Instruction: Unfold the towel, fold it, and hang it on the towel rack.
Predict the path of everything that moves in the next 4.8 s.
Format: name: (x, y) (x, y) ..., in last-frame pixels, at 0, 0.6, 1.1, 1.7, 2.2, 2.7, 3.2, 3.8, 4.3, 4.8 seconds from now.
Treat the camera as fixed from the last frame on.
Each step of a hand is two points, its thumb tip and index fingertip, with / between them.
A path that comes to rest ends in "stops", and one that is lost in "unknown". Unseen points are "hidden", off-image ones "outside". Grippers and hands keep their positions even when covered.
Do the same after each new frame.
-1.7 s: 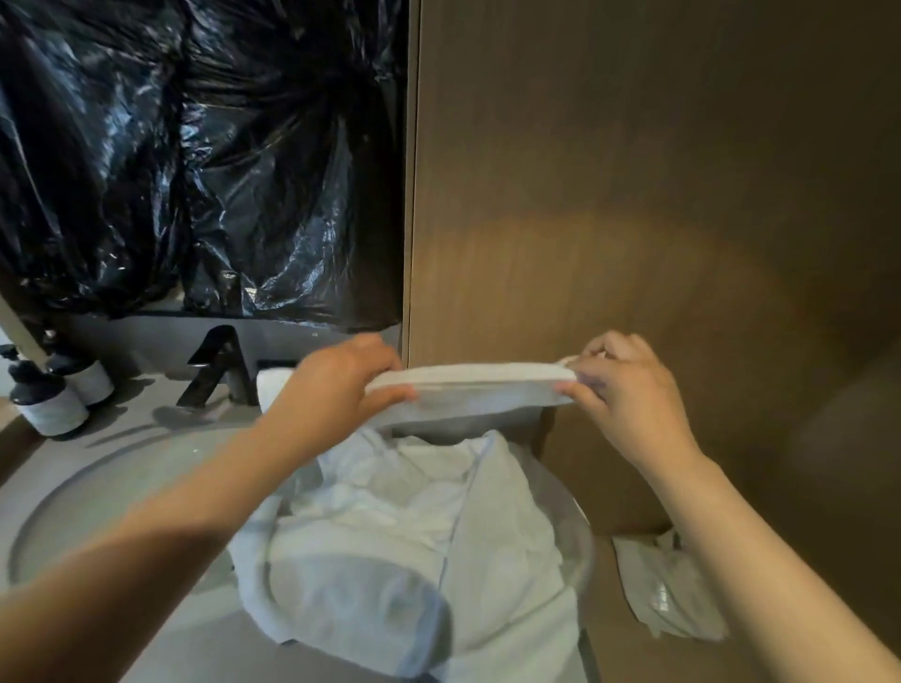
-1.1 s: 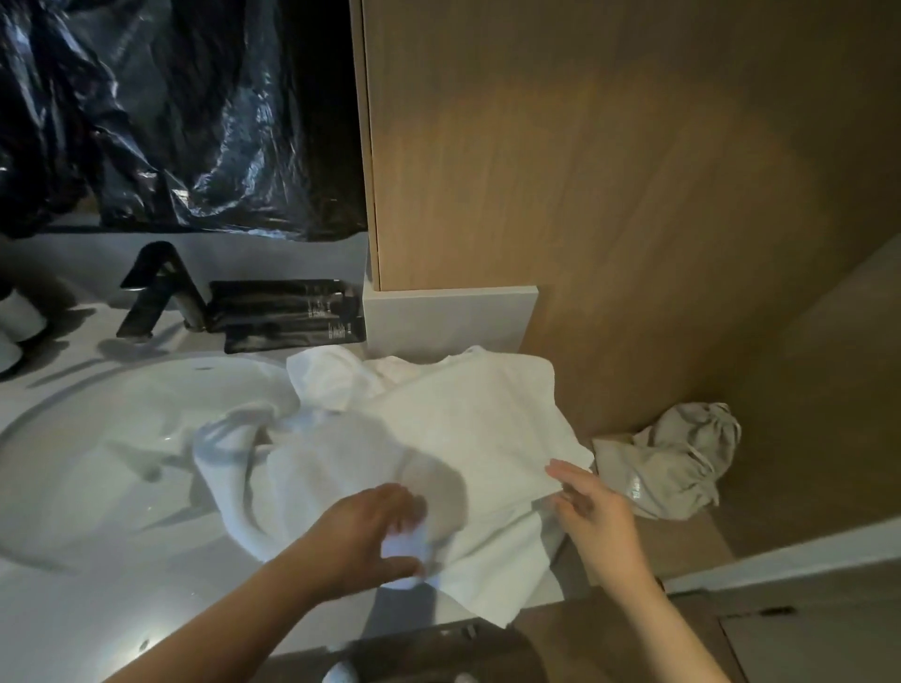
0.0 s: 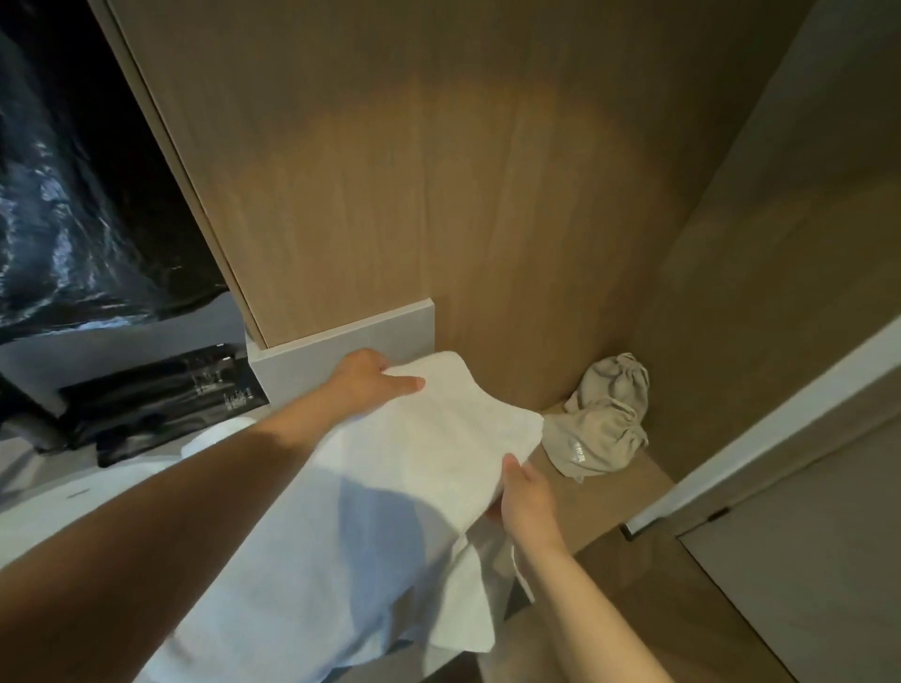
folded white towel: (359, 514) (687, 525) hidden hidden outside outside outside outside hidden outside
left hand: (422, 380)/(392, 385) (687, 326)/(681, 349) unknown
right hand: (510, 458)/(486, 467) outside/(899, 527) unknown

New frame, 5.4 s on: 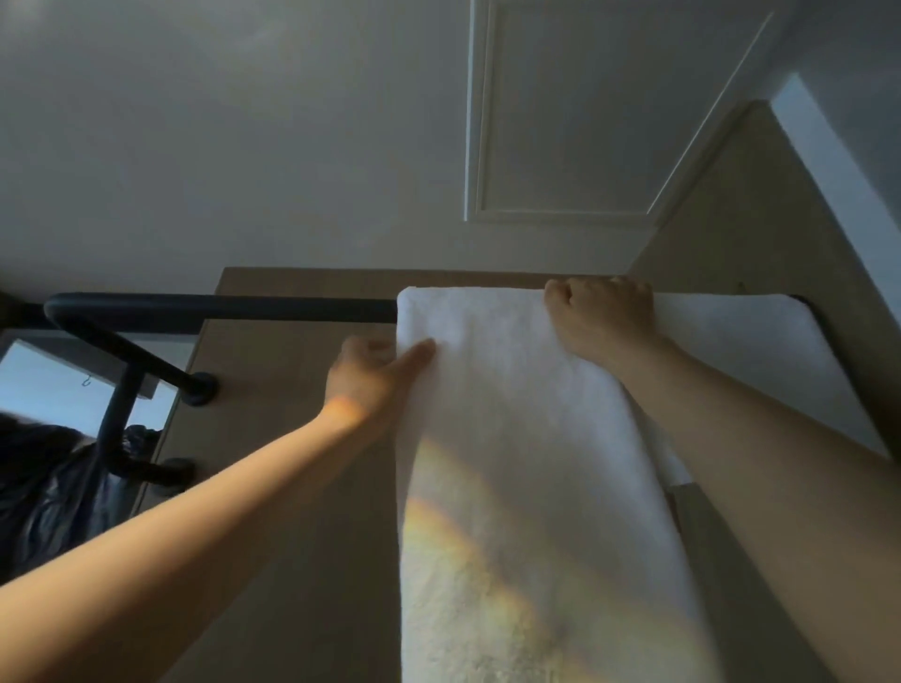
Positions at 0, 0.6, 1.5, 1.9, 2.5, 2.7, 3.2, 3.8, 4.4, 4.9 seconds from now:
folded white towel: (535, 486) (506, 480) (504, 411) (507, 413) (506, 407) (508, 405) (504, 379) (488, 383) stops
left hand: (428, 340)/(409, 356) (426, 323)/(426, 341) (436, 262)/(410, 292) (455, 352)/(397, 312) (450, 363)/(454, 393) (439, 326)/(459, 356) (439, 376)/(449, 402) (431, 414)/(446, 436) (417, 437)/(425, 449) (422, 428)/(408, 402)
right hand: (557, 279)/(568, 294) (584, 352)/(590, 395) (554, 274)/(574, 290) (570, 285)/(581, 287) (570, 364)/(565, 380) (571, 353)/(568, 363) (550, 330)/(553, 335) (547, 349)/(557, 366) (554, 429)/(563, 455) (543, 410)/(550, 429)

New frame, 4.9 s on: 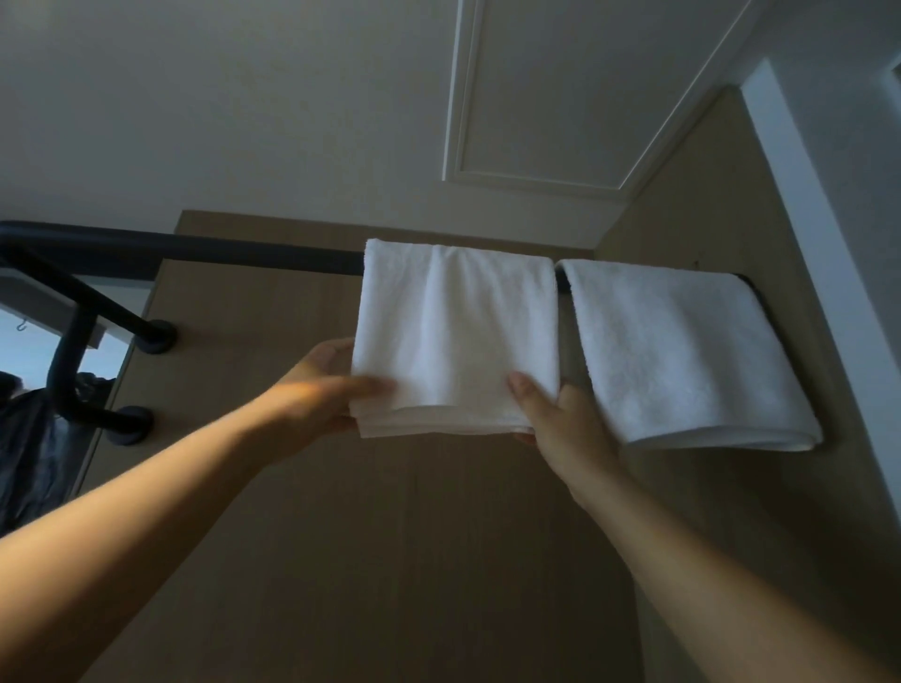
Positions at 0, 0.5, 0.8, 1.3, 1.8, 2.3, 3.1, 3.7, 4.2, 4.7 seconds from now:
folded white towel: (458, 338) (457, 339) (455, 340) (455, 339) (468, 339) (475, 336) (475, 413) hidden hidden hidden
left hand: (395, 378)/(381, 356) (459, 319)/(363, 302) (461, 360)/(374, 287) (432, 419)/(376, 334) (426, 335)/(424, 355) (429, 330)/(423, 346) outside outside unknown
right hand: (510, 367)/(514, 387) (509, 394)/(540, 353) (497, 262)/(514, 225) (447, 256)/(479, 268) (466, 295)/(494, 246) (474, 417)/(490, 355) outside outside unknown

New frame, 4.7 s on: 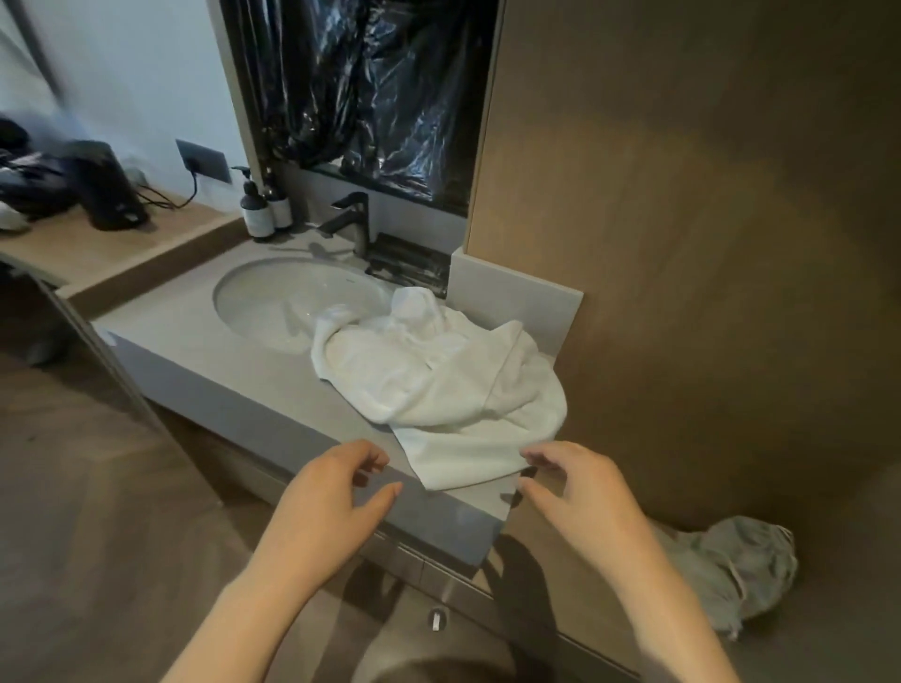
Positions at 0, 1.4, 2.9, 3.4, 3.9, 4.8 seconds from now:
white towel with label: (458, 387) (458, 387) (422, 336) (436, 236) (455, 272) (446, 363)
left hand: (400, 479)/(392, 457) (405, 327)/(402, 321) (399, 270)/(388, 277) (409, 165)/(382, 181) (410, 205)/(405, 219) (399, 310)/(397, 298)
right hand: (517, 476)/(516, 440) (484, 343)/(487, 338) (457, 284)/(463, 288) (488, 154)/(485, 168) (482, 183)/(492, 201) (421, 335)/(457, 340)

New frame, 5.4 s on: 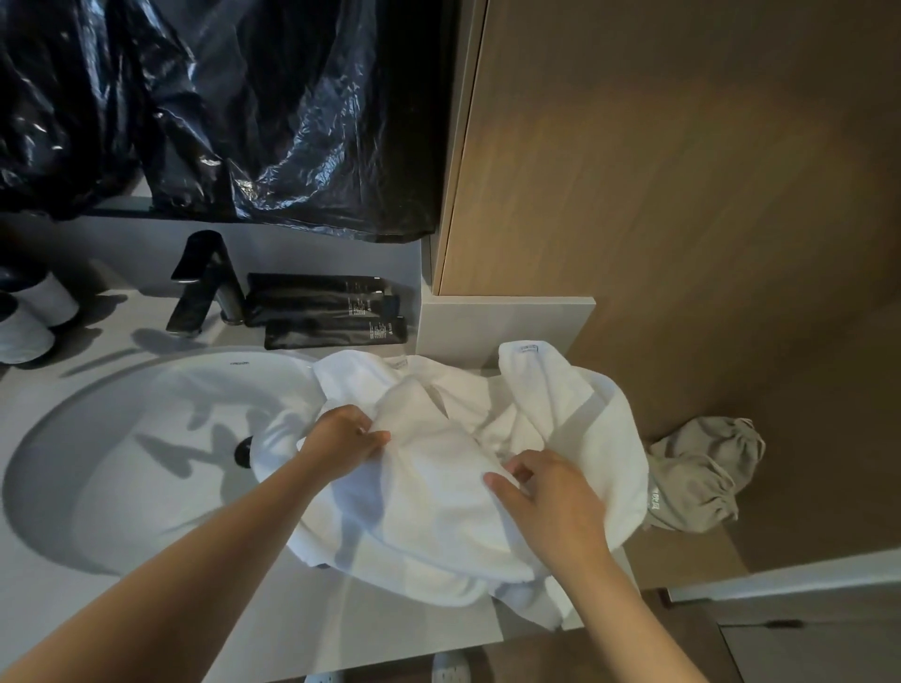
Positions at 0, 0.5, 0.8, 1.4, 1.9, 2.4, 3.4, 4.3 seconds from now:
white towel with label: (472, 472) (476, 459) (463, 469) (472, 474) (470, 456) (476, 349) (512, 237) (566, 203)
left hand: (385, 431)/(367, 438) (366, 392)/(360, 402) (363, 417)/(354, 419) (401, 360)/(407, 319) (382, 269)/(380, 289) (326, 114)/(334, 140) outside outside
right hand: (489, 466)/(505, 471) (461, 412)/(478, 382) (466, 386)/(459, 396) (443, 357)/(435, 374) (461, 352)/(468, 391) (564, 211)/(558, 237) (711, 58)/(730, 116) outside

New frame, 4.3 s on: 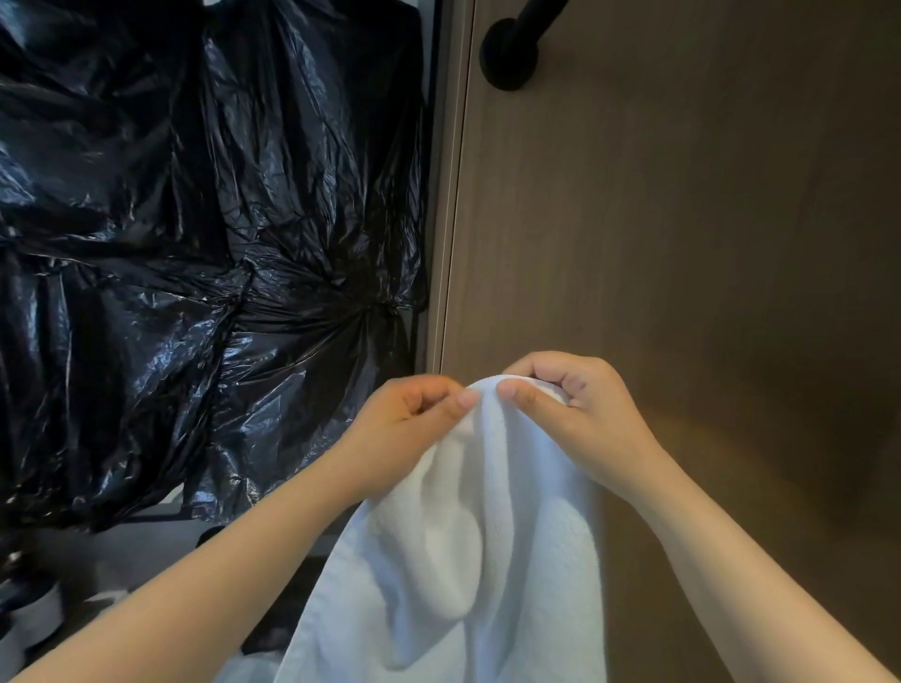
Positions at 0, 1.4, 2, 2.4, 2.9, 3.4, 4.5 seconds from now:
white towel with label: (472, 556) (488, 575) (468, 565) (465, 548) (484, 554) (476, 582) outside
left hand: (481, 393)/(477, 415) (454, 390)/(462, 356) (437, 380)/(434, 394) (372, 342)/(369, 356) (376, 369)/(382, 369) (467, 438)/(463, 453) (462, 533)/(466, 519)
right hand: (498, 380)/(494, 400) (506, 394)/(517, 425) (511, 413)/(551, 447) (552, 421)/(578, 462) (540, 398)/(556, 436) (490, 414)/(507, 440) (567, 531)/(577, 543)

